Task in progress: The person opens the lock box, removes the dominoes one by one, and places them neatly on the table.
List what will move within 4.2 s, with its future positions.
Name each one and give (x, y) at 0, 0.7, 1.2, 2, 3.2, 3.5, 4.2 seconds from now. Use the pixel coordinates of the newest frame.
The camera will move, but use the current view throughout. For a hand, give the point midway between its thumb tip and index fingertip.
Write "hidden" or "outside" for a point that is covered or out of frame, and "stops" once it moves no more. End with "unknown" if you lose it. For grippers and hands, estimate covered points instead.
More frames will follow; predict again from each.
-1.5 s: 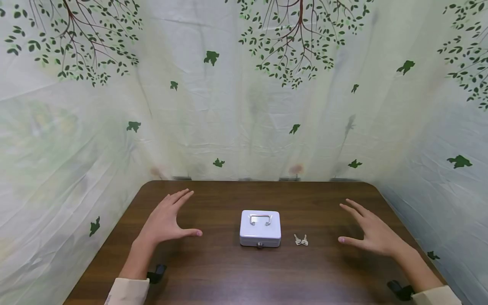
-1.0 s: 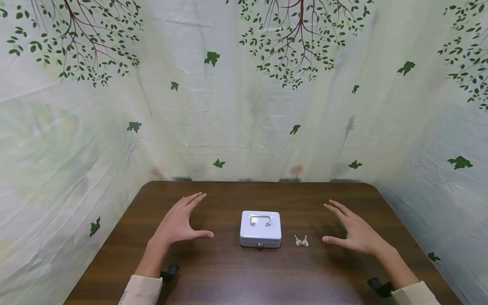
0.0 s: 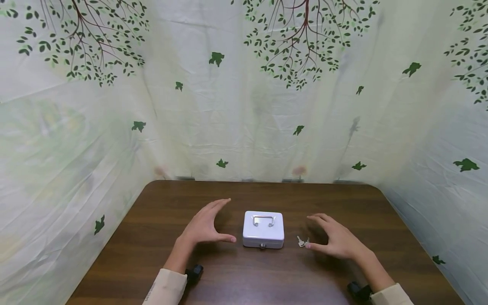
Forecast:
left hand: (225, 218) (237, 223) (242, 226) stops
right hand: (299, 230) (294, 243) (295, 246) (294, 245) (295, 237) (296, 236) unknown

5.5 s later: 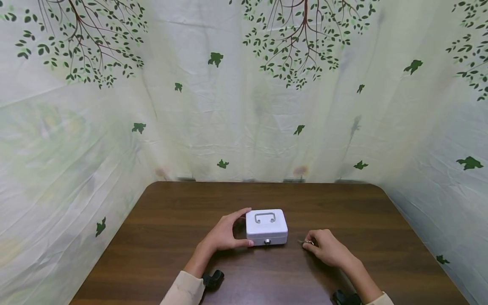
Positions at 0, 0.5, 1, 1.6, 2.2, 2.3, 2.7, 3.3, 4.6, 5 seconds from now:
pair of silver keys on a ring: (306, 242) (304, 240) (296, 238) (282, 238) (276, 238) (276, 238) (273, 238) stops
right hand: (297, 245) (294, 243) (286, 240) (274, 242) (268, 243) (267, 243) (267, 244) (266, 244) (264, 242) (264, 240)

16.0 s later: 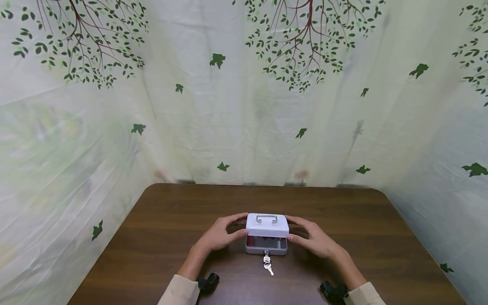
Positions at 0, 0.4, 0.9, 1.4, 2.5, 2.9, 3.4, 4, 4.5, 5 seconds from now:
left hand: (241, 223) (241, 222) (242, 220) (241, 216) (241, 208) (242, 206) (241, 206) (238, 212) (240, 225) (241, 231)
right hand: (279, 226) (279, 223) (279, 222) (279, 218) (278, 211) (278, 209) (278, 208) (283, 212) (277, 224) (266, 228)

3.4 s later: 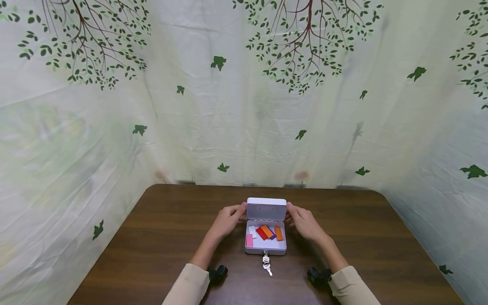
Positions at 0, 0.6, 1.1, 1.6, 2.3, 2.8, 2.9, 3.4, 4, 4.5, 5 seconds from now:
left hand: (241, 206) (238, 213) (240, 226) (241, 231) stops
right hand: (278, 208) (282, 213) (276, 225) (266, 229) (259, 234) stops

